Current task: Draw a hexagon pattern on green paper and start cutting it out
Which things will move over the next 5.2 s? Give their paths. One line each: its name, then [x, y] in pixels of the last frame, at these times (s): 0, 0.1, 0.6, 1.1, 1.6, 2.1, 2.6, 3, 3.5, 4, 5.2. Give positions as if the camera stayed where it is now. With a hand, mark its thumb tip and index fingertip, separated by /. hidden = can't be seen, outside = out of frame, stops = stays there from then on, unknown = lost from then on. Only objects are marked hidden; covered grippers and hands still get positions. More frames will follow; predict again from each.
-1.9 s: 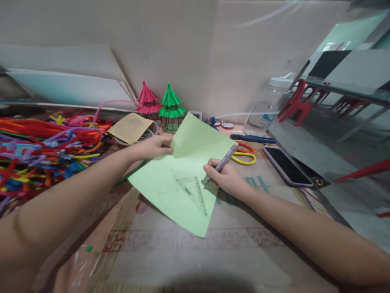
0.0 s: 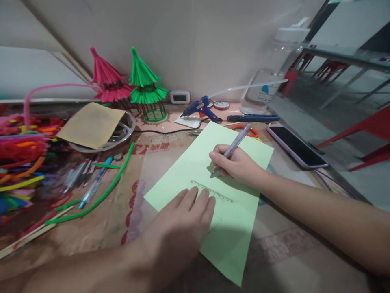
purple mechanical pencil: [232, 149] [231, 149] [234, 149] [235, 149] [236, 149] [236, 149] [236, 149] [236, 149] [236, 149] [236, 149] [233, 164]
right hand: [206, 154]/[218, 165] [206, 155]/[218, 166] [207, 158]/[218, 169] [207, 159]/[217, 169] [207, 159]/[216, 170] [207, 160]/[216, 171] [205, 162]/[216, 170] [205, 162]/[215, 170] [205, 162]/[216, 170] [205, 162]/[216, 170] [203, 175]/[199, 175]

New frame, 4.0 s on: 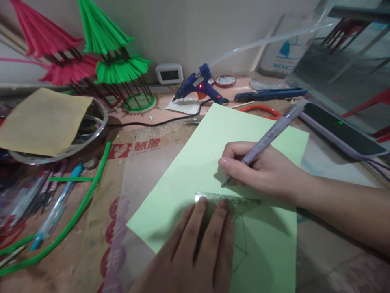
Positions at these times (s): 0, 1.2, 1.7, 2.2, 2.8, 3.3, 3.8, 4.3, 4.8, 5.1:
light green paper sheet: [226, 195] [226, 195] [226, 195] [226, 195] [226, 195] [226, 195] [226, 195] [226, 195] [229, 187] [225, 182]
clear triangular ruler: [214, 216] [214, 216] [214, 216] [214, 216] [214, 216] [214, 216] [223, 235] [222, 241] [220, 241] [216, 232]
purple mechanical pencil: [264, 142] [259, 168] [258, 171] [262, 171] [274, 162] [276, 160] [259, 145] [250, 149] [246, 150] [245, 148]
left hand: [211, 259]/[229, 221] [214, 256]/[228, 222] [219, 257]/[232, 220] [214, 262]/[230, 219] [207, 259]/[228, 218] [206, 257]/[228, 220] [228, 285]/[235, 268] [167, 195]/[158, 179] [181, 186]/[173, 169] [186, 172]/[179, 159]
right hand: [214, 166]/[231, 177] [212, 187]/[206, 185] [214, 193]/[213, 194] [217, 194]/[216, 195] [229, 193]/[238, 195] [231, 194]/[244, 193] [226, 172]/[231, 170] [221, 178]/[228, 174] [208, 173]/[221, 176] [207, 168]/[217, 173]

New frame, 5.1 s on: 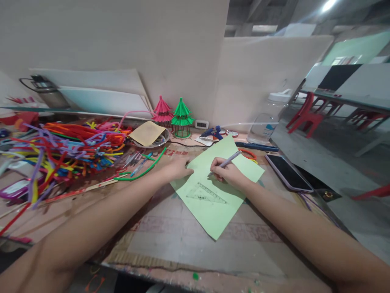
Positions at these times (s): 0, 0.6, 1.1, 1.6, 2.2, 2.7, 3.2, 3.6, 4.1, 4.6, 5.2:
light green paper sheet: [216, 184] [221, 193] [221, 198] stops
clear triangular ruler: [203, 195] [198, 192] [199, 193] [200, 188] stops
left hand: [197, 170]/[195, 164] [211, 162]/[212, 156] [197, 213]/[203, 197] [195, 199]/[204, 191] stops

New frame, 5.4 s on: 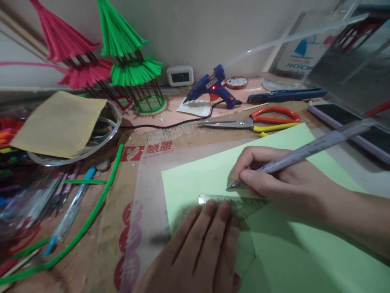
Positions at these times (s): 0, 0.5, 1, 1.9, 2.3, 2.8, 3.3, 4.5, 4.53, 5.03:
clear triangular ruler: [221, 216] [221, 216] [221, 216] [221, 216] [221, 216] [221, 216] [221, 216] [221, 216] [221, 216] [239, 235]
purple mechanical pencil: [301, 153] [301, 153] [308, 166] [320, 198] [237, 152] [238, 149] [239, 151] [236, 149] [238, 144] [231, 137]
left hand: [227, 263]/[234, 222] [227, 263]/[234, 221] [228, 264]/[234, 217] [223, 264]/[237, 222] [231, 264]/[235, 222] [233, 265]/[236, 223] [235, 260]/[235, 221] [228, 260]/[233, 221] [230, 261]/[233, 222] [240, 274]/[239, 246]
right hand: [238, 180]/[238, 185] [236, 180]/[238, 185] [234, 187]/[238, 193] [246, 202]/[241, 205] [202, 183]/[214, 185] [204, 183]/[214, 185] [208, 185]/[218, 189] [222, 184]/[234, 182] [221, 181]/[234, 179] [213, 160]/[222, 164]

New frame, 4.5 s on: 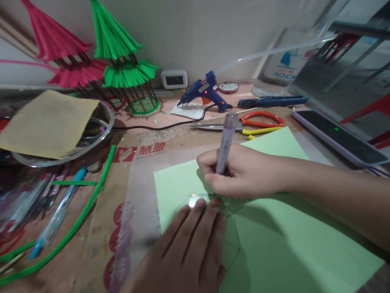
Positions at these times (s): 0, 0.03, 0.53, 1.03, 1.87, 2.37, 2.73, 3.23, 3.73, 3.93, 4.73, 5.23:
clear triangular ruler: [210, 215] [210, 215] [227, 233] [231, 237] stops
purple mechanical pencil: [224, 151] [226, 146] [220, 140] [291, 90] [90, 188] [6, 188] [230, 180] [225, 194] [222, 198] [219, 193] [210, 197] [193, 194]
small gray eraser: [94, 167] [94, 167] [94, 167] [94, 167] hidden hidden [215, 173] [217, 187] [215, 188] [214, 184] hidden hidden
left hand: [216, 256]/[222, 219] [218, 257]/[222, 220] [226, 267]/[226, 242] [225, 260]/[222, 232] [224, 261]/[223, 231] [221, 271]/[227, 233] [223, 265]/[228, 236] [220, 268]/[229, 241] unknown
right hand: [211, 184]/[222, 182] [211, 181]/[222, 179] [203, 162]/[212, 165] [257, 103]/[252, 127] [102, 164]/[104, 171] [75, 182]/[81, 163] [237, 184]/[223, 176] [227, 194]/[221, 192] [229, 194]/[218, 192] [228, 189]/[217, 185] [215, 195]/[206, 195] [209, 194]/[199, 190]

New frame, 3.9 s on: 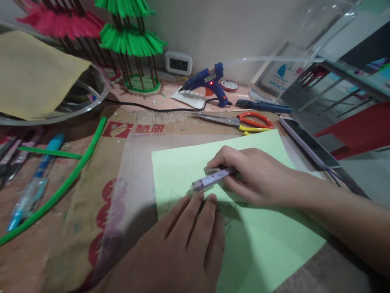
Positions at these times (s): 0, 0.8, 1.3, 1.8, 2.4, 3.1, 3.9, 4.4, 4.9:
purple mechanical pencil: [214, 178] [206, 180] [189, 177] [196, 176] [202, 181] [206, 179] [207, 184] [204, 182] [205, 186]
right hand: [223, 174]/[213, 171] [211, 179]/[202, 179] [205, 177]/[195, 174] [201, 176]/[195, 173] [214, 176]/[206, 175] [218, 178]/[213, 179] [220, 182]/[216, 184] [220, 178]/[212, 178] [223, 181]/[211, 183]

